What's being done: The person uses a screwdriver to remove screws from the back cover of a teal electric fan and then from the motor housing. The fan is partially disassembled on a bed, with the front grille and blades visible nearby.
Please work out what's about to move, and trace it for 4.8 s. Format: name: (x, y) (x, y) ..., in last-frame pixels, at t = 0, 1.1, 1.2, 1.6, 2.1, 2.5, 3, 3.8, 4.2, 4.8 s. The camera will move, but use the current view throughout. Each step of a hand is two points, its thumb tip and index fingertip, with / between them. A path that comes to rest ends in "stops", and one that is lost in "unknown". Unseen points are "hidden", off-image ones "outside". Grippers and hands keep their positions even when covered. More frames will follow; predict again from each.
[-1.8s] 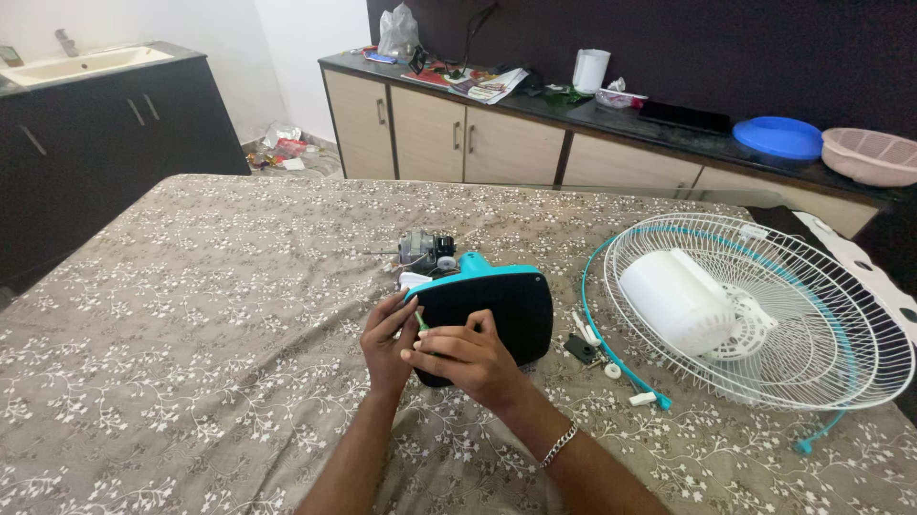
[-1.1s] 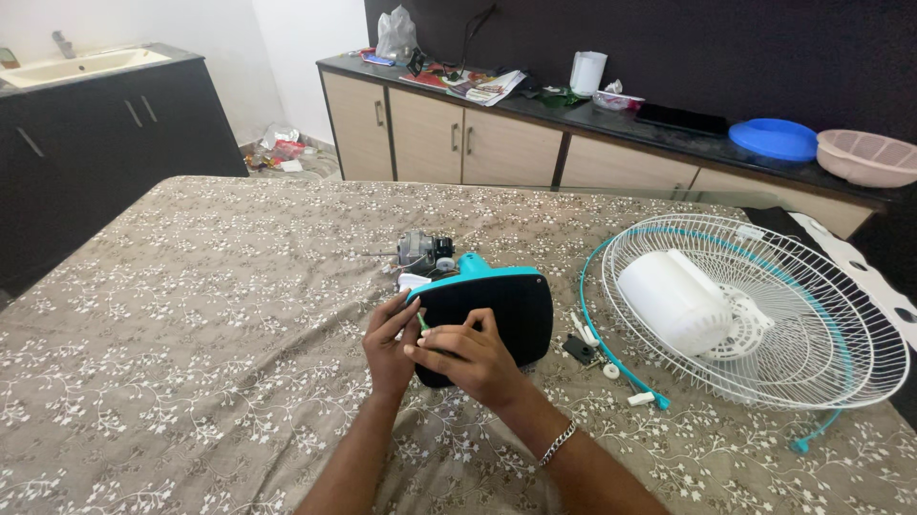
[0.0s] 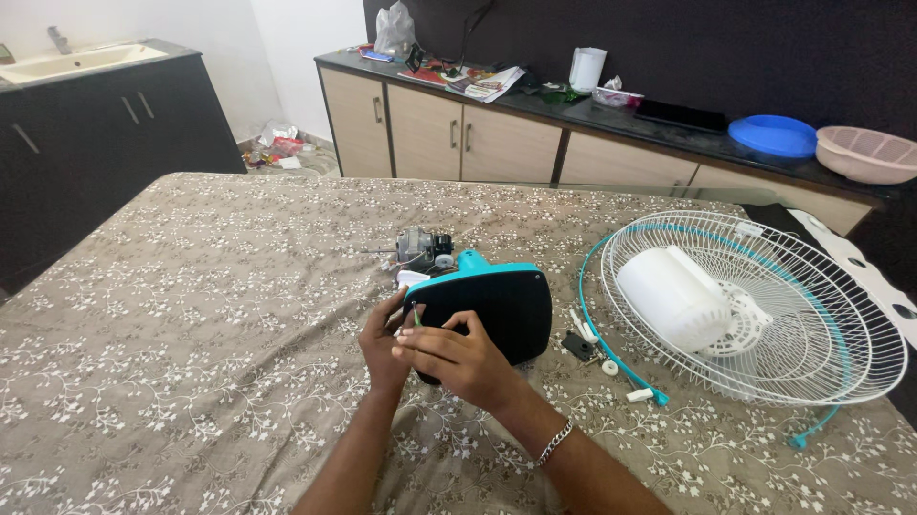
teal fan body with black base: (487, 308) (491, 305) (491, 305) (492, 306) (493, 307) (489, 308) (475, 318) (469, 284) (464, 273) (466, 275)
green-handled screwdriver: (420, 329) (430, 335) (432, 333) (424, 337) (428, 332) (438, 339) (515, 281) (593, 343) (606, 380) (574, 372)
left hand: (418, 311)/(404, 290) (418, 313)/(417, 301) (417, 313)/(417, 302) (420, 312)/(418, 300) (424, 313)/(421, 302) (435, 327)/(403, 294) (455, 358)/(442, 333) (427, 310)/(429, 308) (422, 308)/(440, 312) (428, 316)/(448, 308)
right hand: (416, 360)/(396, 353) (431, 359)/(413, 356) (432, 353)/(413, 350) (419, 362)/(399, 360) (418, 364)/(406, 360) (434, 344)/(436, 330) (506, 287)/(503, 262) (588, 365)/(593, 358) (608, 406)/(609, 397) (578, 391)/(576, 382)

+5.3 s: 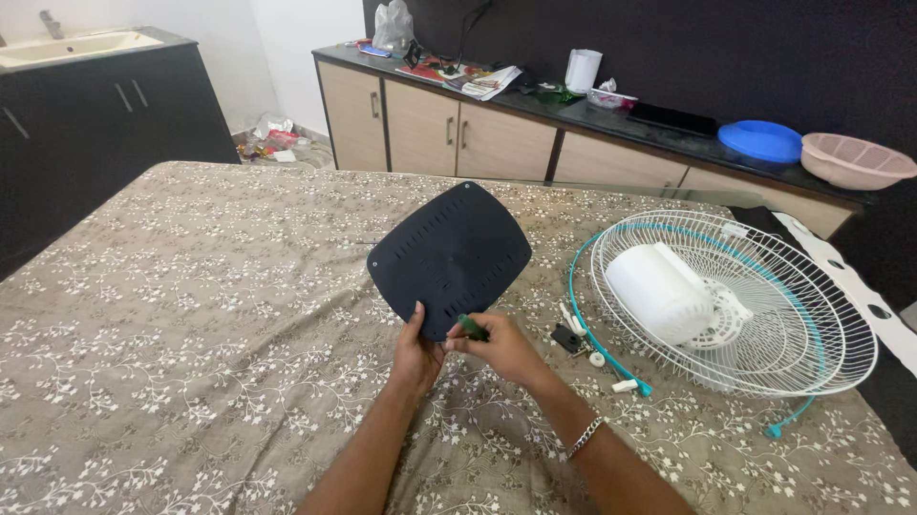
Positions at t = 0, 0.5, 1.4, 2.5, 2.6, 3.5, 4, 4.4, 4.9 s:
green-handled screwdriver: (471, 329) (458, 330) (461, 326) (469, 322) (470, 323) (452, 343) (450, 340) (451, 344) (449, 348)
right hand: (450, 345)/(453, 342) (441, 340)/(441, 340) (448, 325)/(454, 319) (450, 330)/(452, 327) (452, 330)/(452, 325) (434, 350)/(447, 312) (437, 346)/(451, 318) (451, 342)/(435, 325) (443, 353)/(435, 343)

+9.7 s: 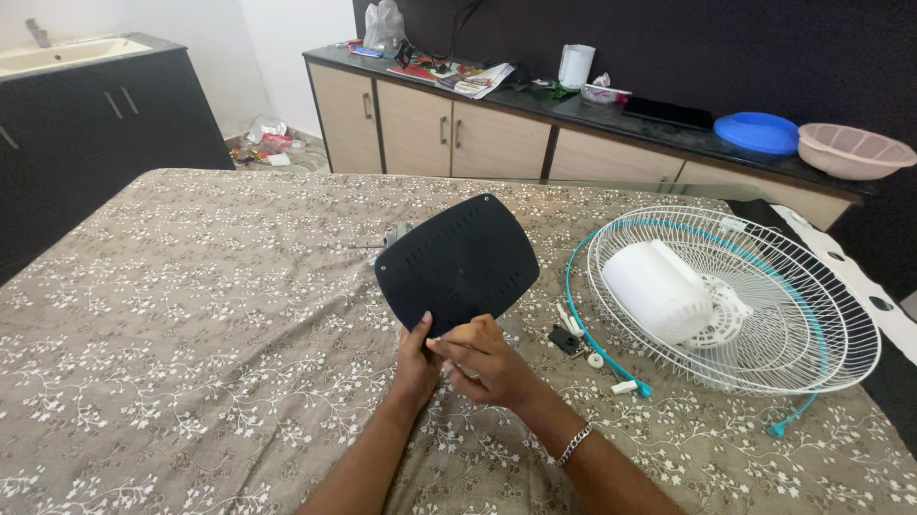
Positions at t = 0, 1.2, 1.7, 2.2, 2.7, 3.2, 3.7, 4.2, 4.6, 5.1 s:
teal fan body with black base: (457, 269) (457, 270) (458, 269) (459, 269) (460, 271) (458, 272) (461, 271) (463, 275) (476, 283) (478, 281)
left hand: (427, 313)/(437, 303) (425, 319)/(429, 311) (426, 321)/(434, 310) (427, 317)/(434, 306) (428, 316)/(436, 306) (429, 318)/(435, 311) (431, 311)/(432, 305) (435, 316)/(432, 304) (456, 322)/(445, 307) (452, 319)/(439, 304)
right hand: (447, 364)/(434, 345) (434, 371)/(429, 358) (436, 371)/(432, 356) (454, 361)/(435, 351) (456, 360)/(441, 345) (453, 363)/(443, 348) (452, 354)/(438, 329) (470, 358)/(487, 352) (471, 370)/(480, 364) (475, 368)/(464, 377)

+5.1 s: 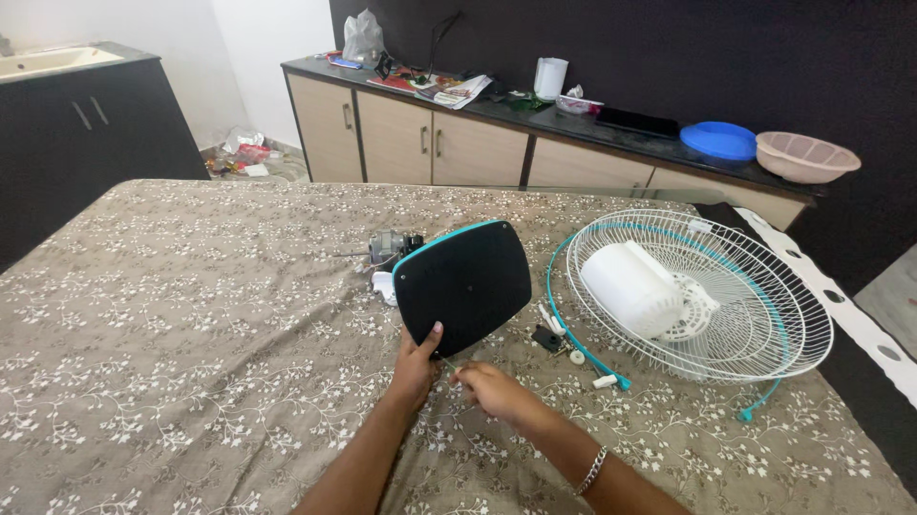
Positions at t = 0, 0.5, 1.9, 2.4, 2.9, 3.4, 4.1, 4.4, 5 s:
teal fan body with black base: (461, 286) (461, 287) (467, 290) (469, 293) (471, 294) (470, 308) (432, 317) stops
green-handled screwdriver: (457, 372) (453, 366) (453, 367) (448, 362) (470, 385) (508, 332) (571, 345) (571, 347) (560, 337)
left hand: (437, 323)/(424, 310) (437, 325)/(421, 310) (439, 325)/(419, 303) (441, 322)/(424, 303) (442, 326)/(428, 310) (433, 342)/(432, 318) (389, 375)/(374, 341) (392, 379)/(380, 361) (399, 362)/(384, 334)
right hand: (460, 371)/(451, 381) (450, 372)/(464, 367) (450, 360)/(442, 373) (446, 364)/(452, 374) (447, 358)/(447, 366) (504, 330)/(497, 339) (559, 355)/(561, 357) (564, 359)/(565, 350) (548, 337)/(553, 332)

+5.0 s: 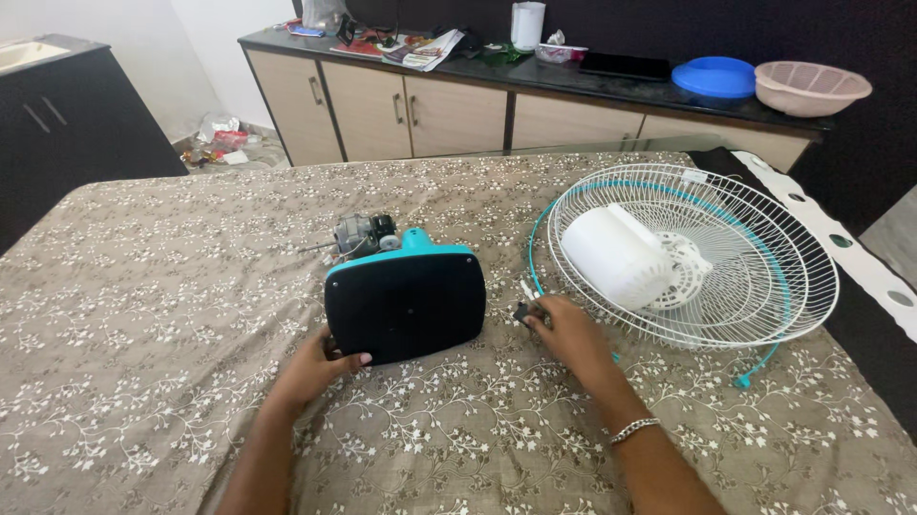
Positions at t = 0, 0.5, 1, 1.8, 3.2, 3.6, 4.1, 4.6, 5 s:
teal fan body with black base: (405, 302) (402, 302) (403, 302) (402, 304) (385, 283) (382, 288) (389, 287) stops
green-handled screwdriver: (537, 315) (549, 302) (566, 311) (561, 334) (478, 304) (497, 315) (491, 318) stops
small silver screw: hidden hidden hidden hidden hidden (480, 297) (465, 317) stops
left hand: (369, 358)/(353, 327) (356, 348)/(351, 329) (366, 360)/(355, 325) (378, 352)/(362, 331) (435, 308)/(432, 300) (433, 313)/(437, 305) (438, 312)/(445, 310) stops
right hand: (523, 316)/(530, 309) (548, 303)/(551, 287) (544, 315)/(554, 325) (559, 358)/(561, 350) (455, 293)/(461, 314) (490, 295)/(482, 288) (471, 319)/(474, 320) stops

